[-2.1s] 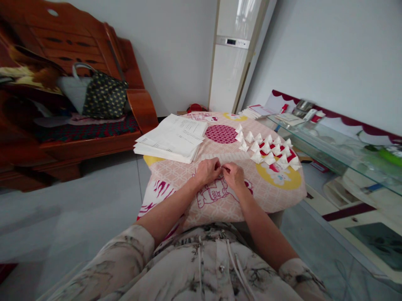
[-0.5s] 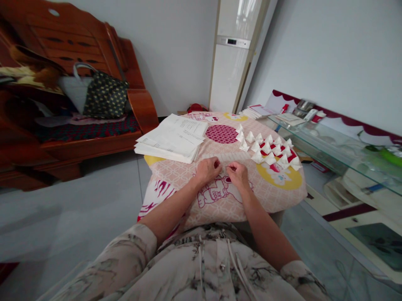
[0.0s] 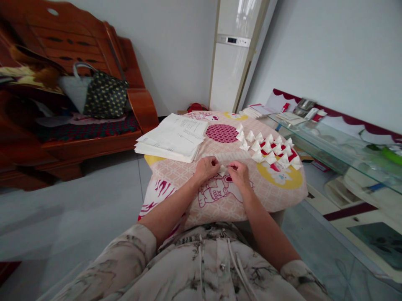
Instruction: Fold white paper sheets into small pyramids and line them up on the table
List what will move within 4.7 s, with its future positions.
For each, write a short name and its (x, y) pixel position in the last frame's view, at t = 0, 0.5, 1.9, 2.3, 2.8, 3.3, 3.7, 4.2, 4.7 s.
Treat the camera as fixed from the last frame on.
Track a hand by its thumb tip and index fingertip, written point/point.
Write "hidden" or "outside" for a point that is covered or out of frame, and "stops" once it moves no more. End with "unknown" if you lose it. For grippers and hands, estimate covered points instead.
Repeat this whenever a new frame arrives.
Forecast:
left hand: (217, 165)/(218, 166) (213, 170)/(220, 168) (215, 172)/(221, 165) (215, 168)/(221, 161) (217, 166)/(221, 158) (215, 166)/(219, 160) (219, 164)/(220, 161) (223, 165)/(223, 166) (219, 165)/(221, 166)
right hand: (229, 169)/(226, 169) (233, 170)/(225, 167) (226, 170)/(224, 167) (227, 168)/(226, 157) (228, 167)/(226, 162) (227, 167)/(224, 162) (227, 167)/(225, 162) (225, 168)/(223, 163) (231, 164)/(228, 163)

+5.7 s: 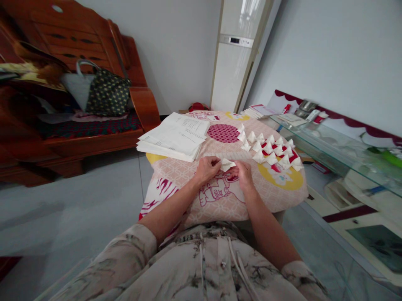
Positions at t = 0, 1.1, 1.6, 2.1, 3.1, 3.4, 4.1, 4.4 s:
small folded white paper pyramid: (227, 165) (227, 163) (226, 164) (227, 166) (221, 167) (223, 168) (223, 164) (250, 144)
left hand: (220, 163)/(222, 165) (219, 163)/(220, 168) (220, 163)/(221, 168) (220, 164)/(222, 166) (214, 153)/(214, 161) (217, 161)/(217, 160) (215, 160)/(216, 153) (213, 162)/(216, 156)
right hand: (234, 162)/(227, 162) (232, 165)/(228, 156) (231, 163)/(230, 164) (233, 164)/(233, 173) (236, 164)/(231, 162) (232, 169)/(225, 164) (232, 165)/(230, 169) (251, 143)/(248, 146)

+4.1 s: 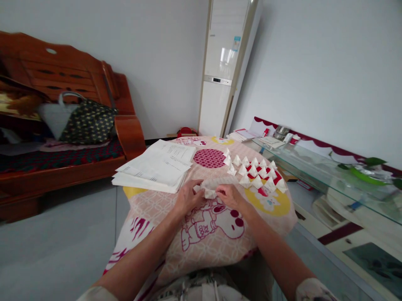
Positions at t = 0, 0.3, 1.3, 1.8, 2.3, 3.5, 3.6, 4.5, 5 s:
small folded white paper pyramid: (210, 193) (236, 169) (235, 157) (234, 152) stops
small white paper sheet: hidden (178, 164) (178, 164) (178, 164) (178, 164) (179, 167) (180, 167) (172, 162) (168, 160)
left hand: (201, 189)/(202, 181) (200, 192)/(202, 185) (201, 205)/(206, 201) (204, 203)/(208, 201) (204, 201)/(208, 201) (186, 172)/(181, 170) (186, 172)/(181, 170) (177, 166)/(177, 169) (174, 163)/(174, 165)
right hand: (220, 193)/(218, 197) (237, 169)/(234, 171) unknown

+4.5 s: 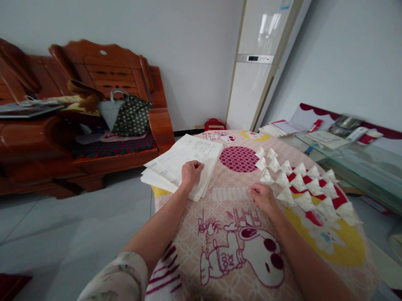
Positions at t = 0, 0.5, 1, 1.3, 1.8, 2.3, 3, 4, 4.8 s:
small white paper sheet: (197, 161) (193, 158) (198, 163) (205, 167) (232, 179) (236, 184) (239, 193) stops
left hand: (201, 166)/(202, 169) (199, 163)/(198, 164) (200, 165)/(200, 160) (198, 165)/(199, 160) (232, 197)/(240, 194) (226, 198)/(233, 195) (224, 191)/(223, 195) (223, 191)/(222, 174) (223, 190)/(221, 173)
right hand: (250, 190)/(249, 195) (250, 191)/(249, 196) (250, 191)/(249, 195) (250, 191)/(250, 196) (244, 195)/(240, 179) (250, 196)/(246, 195) (252, 194)/(250, 186) (253, 194)/(249, 193) (253, 193)/(250, 193)

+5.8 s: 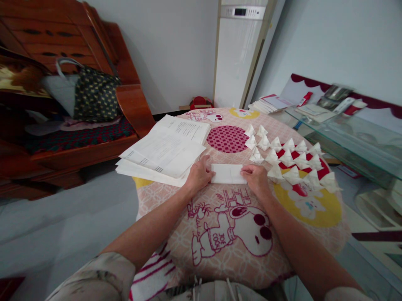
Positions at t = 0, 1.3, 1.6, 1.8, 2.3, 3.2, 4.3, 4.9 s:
left hand: (211, 173)/(210, 156) (212, 173)/(210, 157) (211, 173)/(211, 157) (211, 173)/(215, 158) (217, 179)/(230, 180) (218, 184)/(229, 187) (218, 186)/(227, 188) (208, 182)/(207, 187)
right hand: (242, 172)/(239, 172) (242, 173)/(240, 171) (242, 173)/(239, 171) (242, 172)/(239, 171) (242, 172)/(240, 171) (232, 182)/(231, 184) stops

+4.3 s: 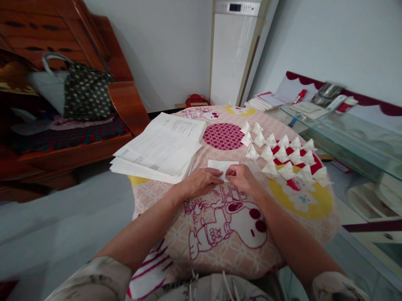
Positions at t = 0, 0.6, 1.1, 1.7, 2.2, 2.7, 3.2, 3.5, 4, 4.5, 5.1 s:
left hand: (214, 183)/(223, 185) (205, 179)/(204, 184) (212, 183)/(223, 180) (220, 181)/(215, 184) (220, 184)/(222, 184) (215, 181)/(221, 183) (214, 173)/(216, 165) stops
right hand: (230, 177)/(226, 178) (230, 178)/(226, 178) (228, 177)/(226, 178) (228, 179)/(228, 184) (229, 184)/(230, 188) (234, 183)/(236, 186) (233, 177)/(231, 165) (234, 178)/(230, 176) (234, 177)/(232, 173) stops

